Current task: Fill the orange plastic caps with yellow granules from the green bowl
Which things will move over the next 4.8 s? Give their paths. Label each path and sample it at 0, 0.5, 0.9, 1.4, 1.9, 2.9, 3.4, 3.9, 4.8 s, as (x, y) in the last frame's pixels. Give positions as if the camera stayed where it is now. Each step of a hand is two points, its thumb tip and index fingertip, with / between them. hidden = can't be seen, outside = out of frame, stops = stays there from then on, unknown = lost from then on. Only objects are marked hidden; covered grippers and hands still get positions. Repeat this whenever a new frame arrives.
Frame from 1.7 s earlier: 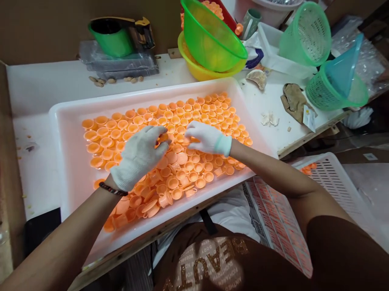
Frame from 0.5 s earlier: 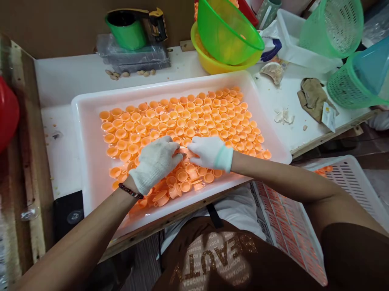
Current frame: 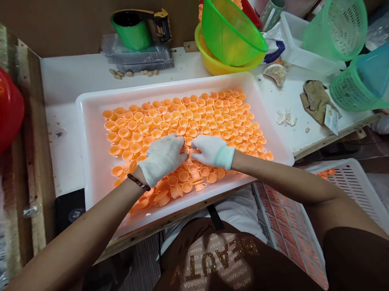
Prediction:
left hand: (184, 151)/(179, 151) (176, 161)/(177, 166) (162, 164)/(161, 162) (171, 158)/(167, 158) (164, 153)/(162, 160) (105, 168)/(104, 169) (118, 166)/(113, 165) (133, 170)/(131, 174) (122, 183)/(120, 181)
right hand: (193, 153)/(196, 151) (203, 153)/(201, 156) (193, 154)/(188, 156) (186, 152)/(189, 155) (185, 153)/(183, 156) (173, 165)/(172, 168) (176, 177)/(184, 176) (174, 168)/(178, 172) (167, 186)/(169, 188)

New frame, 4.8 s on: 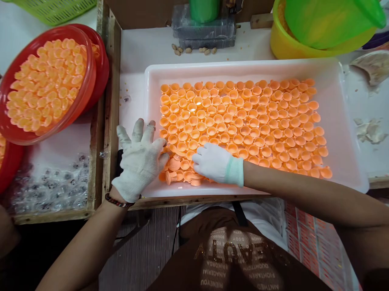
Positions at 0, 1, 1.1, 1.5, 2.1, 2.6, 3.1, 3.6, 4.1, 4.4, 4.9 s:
left hand: (167, 151)/(164, 149) (166, 147)/(165, 149) (162, 149)/(162, 151) (161, 167)/(155, 166) (154, 167)/(153, 166) (167, 156)/(166, 155) (174, 165)/(171, 164) (180, 161)/(177, 162) (181, 159)/(177, 161) (186, 158)/(181, 159) (171, 184)/(165, 190)
right hand: (202, 166)/(203, 169) (188, 149)/(187, 151) (185, 151)/(184, 153) (179, 161)/(177, 160) (185, 153)/(183, 155) (173, 156)/(174, 158) (190, 158)/(196, 160) (201, 168)/(205, 170) (202, 158)/(206, 159) (198, 172)/(205, 172) (211, 151)/(215, 157)

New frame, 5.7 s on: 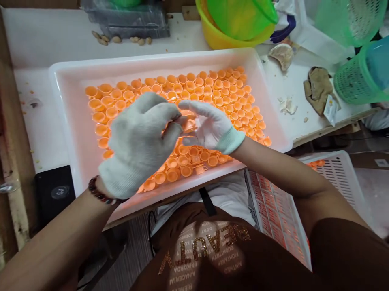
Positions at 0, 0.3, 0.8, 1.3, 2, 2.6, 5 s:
handful of orange caps: (184, 124) (225, 147) (229, 154) (232, 160) hidden hidden hidden
left hand: (175, 117)/(171, 120) (191, 153)/(188, 156) (184, 159)/(184, 164) (185, 158)/(184, 163) (190, 161)/(188, 165) (189, 158)/(185, 165) (169, 178)/(168, 183)
right hand: (187, 108)/(182, 111) (209, 141)/(207, 140) (198, 160)/(194, 162) (206, 155)/(203, 157) (209, 159)/(210, 162) (197, 163)/(200, 167) unknown

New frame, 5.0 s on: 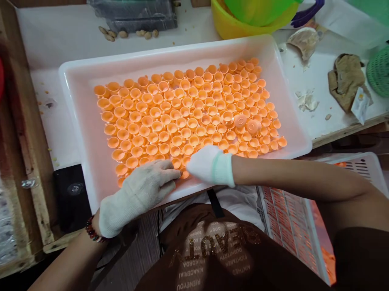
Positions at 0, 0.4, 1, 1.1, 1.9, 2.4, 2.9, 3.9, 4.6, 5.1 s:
orange plastic cap: (241, 121) (241, 121) (241, 121) (241, 121) (232, 125) (189, 162) hidden hidden hidden hidden
orange plastic cap: (253, 126) (253, 126) (253, 126) (253, 126) (253, 126) (253, 126) (243, 129) (218, 137) hidden hidden
left hand: (175, 179)/(175, 184) (187, 177)/(191, 178) (188, 175)/(189, 180) (187, 174)/(188, 178) (183, 169)/(182, 170) (185, 172)/(182, 176) (189, 170)/(187, 169) (206, 153)/(205, 151) (207, 153)/(207, 158) (208, 149)/(204, 147)

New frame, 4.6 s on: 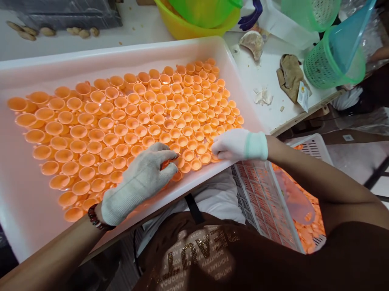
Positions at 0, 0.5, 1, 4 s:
left hand: (174, 162)/(176, 166) (175, 157)/(172, 155) (182, 167)/(195, 152) (176, 59)/(169, 57)
right hand: (220, 154)/(222, 158) (225, 152)/(225, 158) (248, 113)/(242, 117) (186, 42)/(181, 49)

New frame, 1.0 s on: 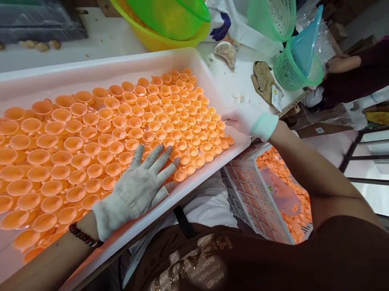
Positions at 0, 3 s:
left hand: (166, 181)/(179, 163) (143, 75)/(137, 73)
right hand: (227, 119)/(223, 122) (149, 60)/(147, 64)

